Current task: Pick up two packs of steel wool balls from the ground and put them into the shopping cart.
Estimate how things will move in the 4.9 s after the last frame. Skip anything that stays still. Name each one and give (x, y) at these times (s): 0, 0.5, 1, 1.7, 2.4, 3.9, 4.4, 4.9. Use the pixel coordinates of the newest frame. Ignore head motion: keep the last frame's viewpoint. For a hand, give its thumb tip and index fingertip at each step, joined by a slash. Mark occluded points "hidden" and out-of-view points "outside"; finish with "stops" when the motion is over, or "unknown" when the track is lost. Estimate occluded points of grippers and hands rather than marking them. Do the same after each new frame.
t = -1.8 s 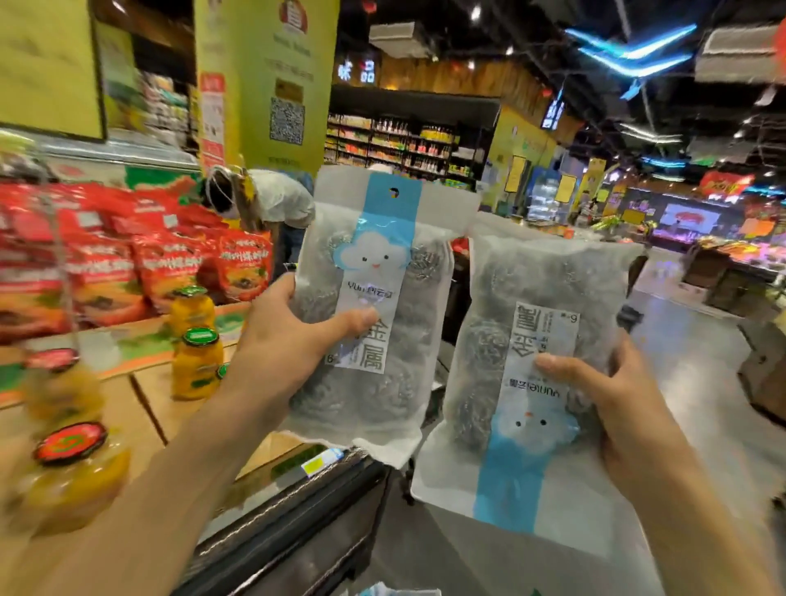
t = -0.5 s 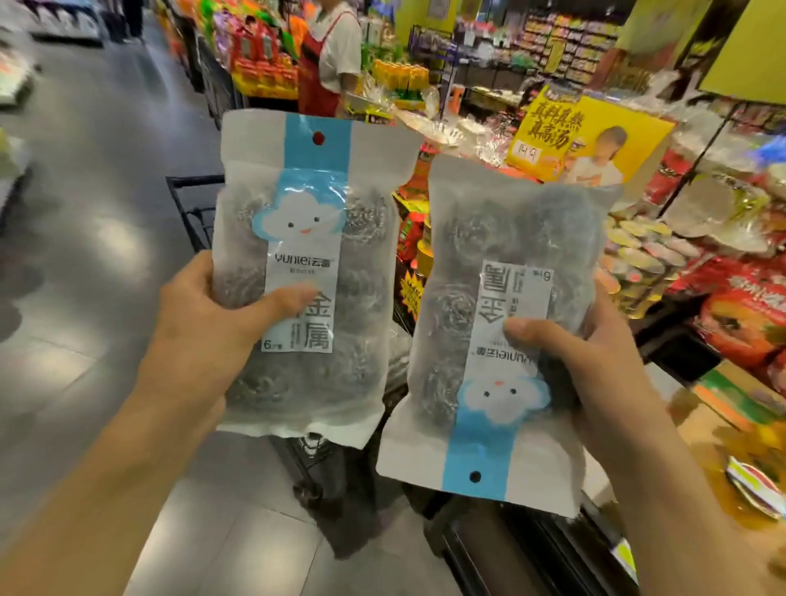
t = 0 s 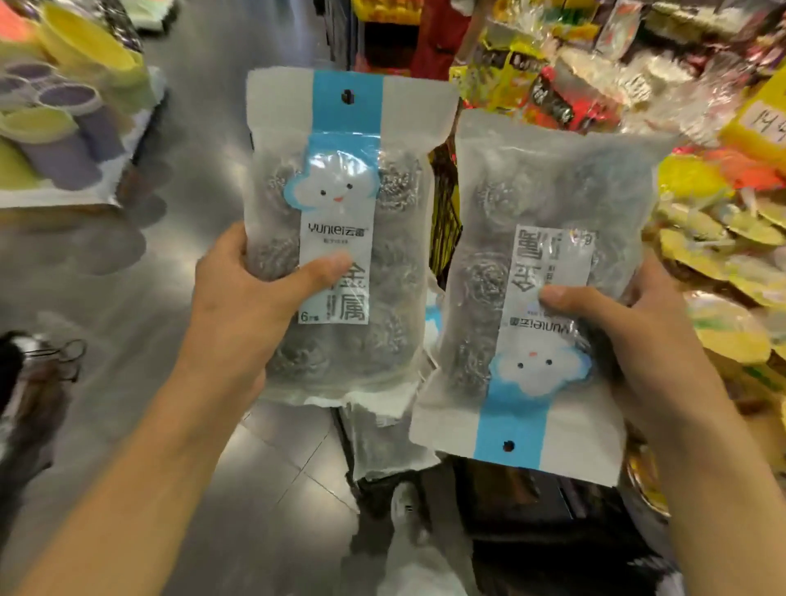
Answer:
pack of steel wool balls: (341, 240) (345, 204) (333, 249) (356, 288) (374, 278) hidden hidden hidden
pack of steel wool balls: (540, 295) (450, 233) (415, 273) (421, 275) (432, 256) hidden hidden hidden
left hand: (348, 259)/(313, 226) (349, 222)/(319, 216) (338, 259)/(318, 255) (360, 287)/(340, 287) (379, 246)/(367, 210) unknown
right hand: (542, 298)/(570, 240) (448, 234)/(456, 207) (404, 263)/(413, 261) (416, 263)/(423, 237) (434, 242)/(451, 212) unknown

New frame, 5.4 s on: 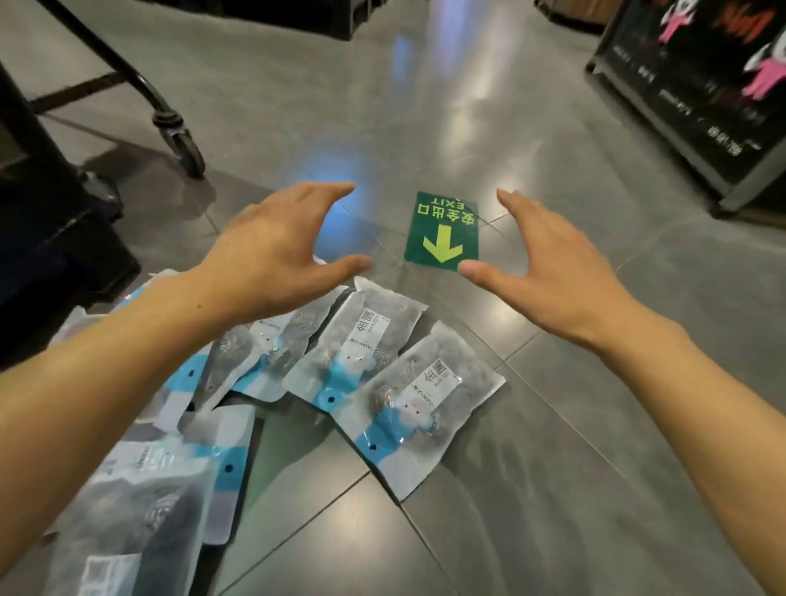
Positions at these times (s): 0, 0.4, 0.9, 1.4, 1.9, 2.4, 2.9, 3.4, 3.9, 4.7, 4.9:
pack of steel wool balls: (420, 409) (420, 409) (408, 398) (435, 390) (464, 403) (464, 379) outside hidden hidden hidden hidden
pack of steel wool balls: (356, 344) (356, 344) (356, 344) (355, 344) (367, 365) (356, 349) outside hidden hidden hidden hidden
left hand: (370, 257)/(349, 180) (370, 279)/(354, 221) (342, 314)/(320, 274) (362, 321)/(333, 300) (396, 348)/(355, 345) (368, 340)/(354, 302) unknown
right hand: (462, 263)/(500, 189) (475, 328)/(506, 312) (416, 378)/(426, 386) (447, 370)/(456, 365) (472, 385)/(480, 374) (473, 363)/(478, 346) unknown

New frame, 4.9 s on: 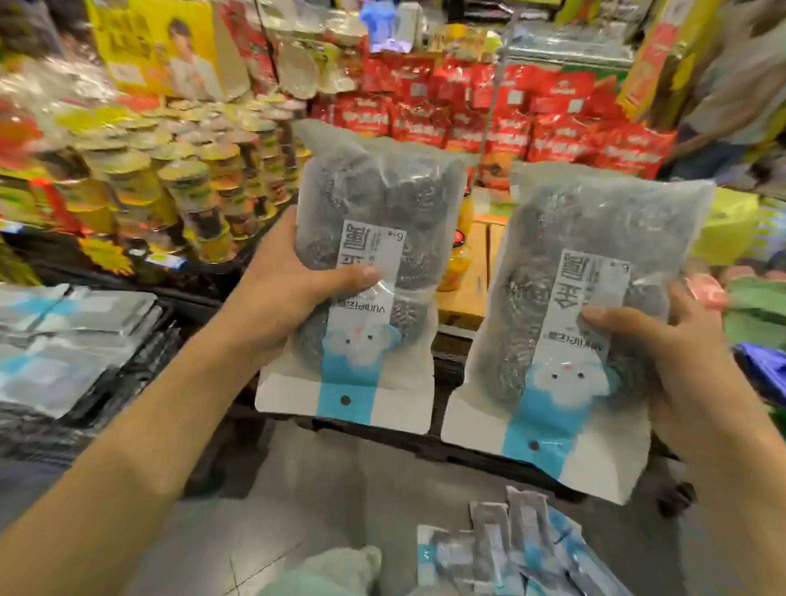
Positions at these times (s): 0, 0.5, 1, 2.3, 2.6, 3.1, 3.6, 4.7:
pack of steel wool balls: (575, 326) (160, 263) outside (7, 303) outside outside outside hidden
pack of steel wool balls: (366, 280) outside outside outside outside outside outside hidden
left hand: (376, 278)/(350, 221) outside outside outside outside outside outside (393, 278)/(434, 219)
right hand: (586, 323)/(594, 276) (149, 255)/(164, 221) outside outside outside outside outside (438, 337)/(542, 313)

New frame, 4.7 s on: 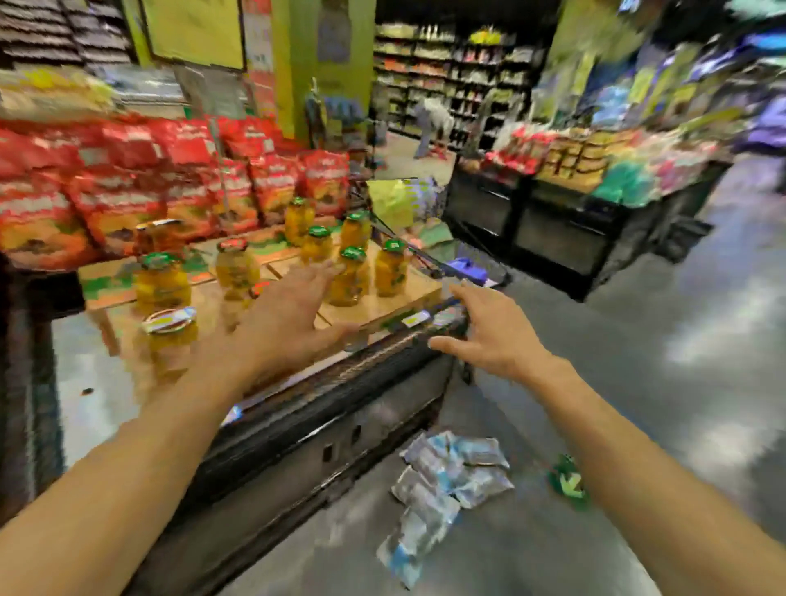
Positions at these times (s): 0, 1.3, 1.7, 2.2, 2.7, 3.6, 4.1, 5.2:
pack of steel wool balls: (408, 547) (408, 547) (408, 547) (408, 547) (408, 542) (366, 506) (382, 500) (505, 322)
pack of steel wool balls: (424, 499) (424, 499) (424, 499) (424, 499) (424, 499) (418, 516) (422, 519) (598, 355)
left hand: (366, 325)/(338, 267) (499, 413)/(499, 388) (464, 472)/(468, 448) (423, 512)/(411, 499) (415, 535)/(415, 527) (377, 500)/(375, 492) (392, 496)/(389, 486) (514, 310)/(514, 300)
right hand: (425, 342)/(446, 289) (513, 427)/(538, 411) (477, 484)/(498, 466) (469, 488)/(490, 468) (455, 491)/(474, 470) (406, 507)/(422, 495) (409, 503)/(427, 491) (596, 329)/(605, 320)

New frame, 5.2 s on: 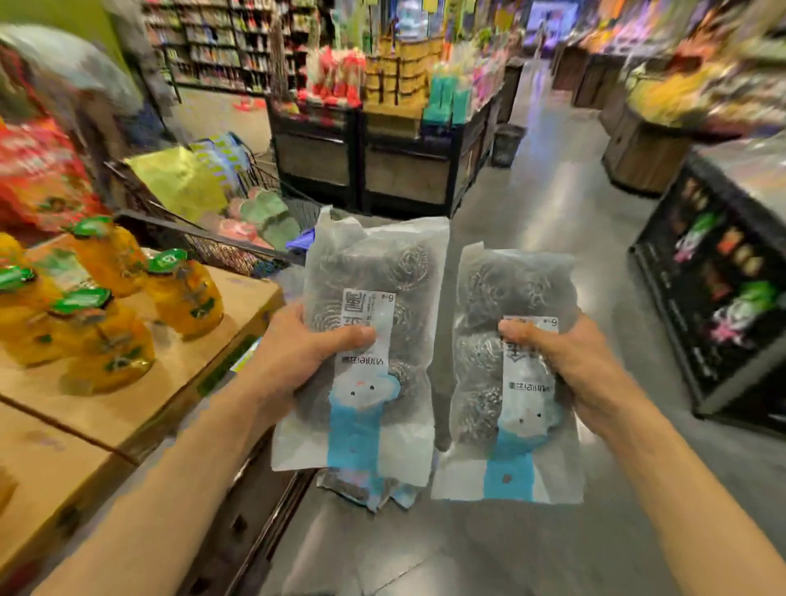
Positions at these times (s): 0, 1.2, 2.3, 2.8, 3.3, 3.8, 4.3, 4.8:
pack of steel wool balls: (366, 350) outside hidden hidden hidden hidden hidden hidden
pack of steel wool balls: (513, 375) (246, 259) hidden hidden hidden hidden hidden hidden
left hand: (370, 343)/(365, 322) outside unknown
right hand: (501, 338)/(506, 313) (75, 180)/(101, 135) unknown

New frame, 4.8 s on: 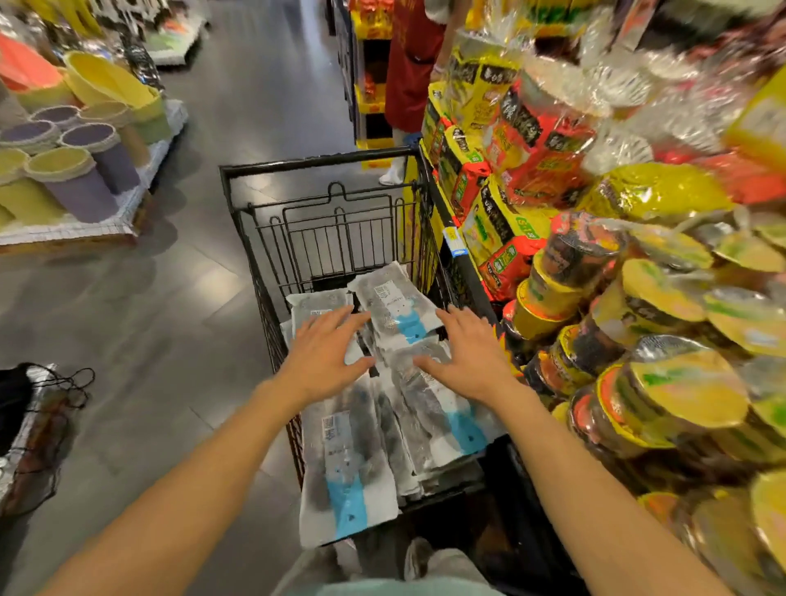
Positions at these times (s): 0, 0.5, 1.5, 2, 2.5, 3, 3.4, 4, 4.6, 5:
left hand: (376, 357)/(369, 311) (519, 587)/(558, 463) unknown
right hand: (413, 356)/(438, 305) outside/(677, 581) unknown

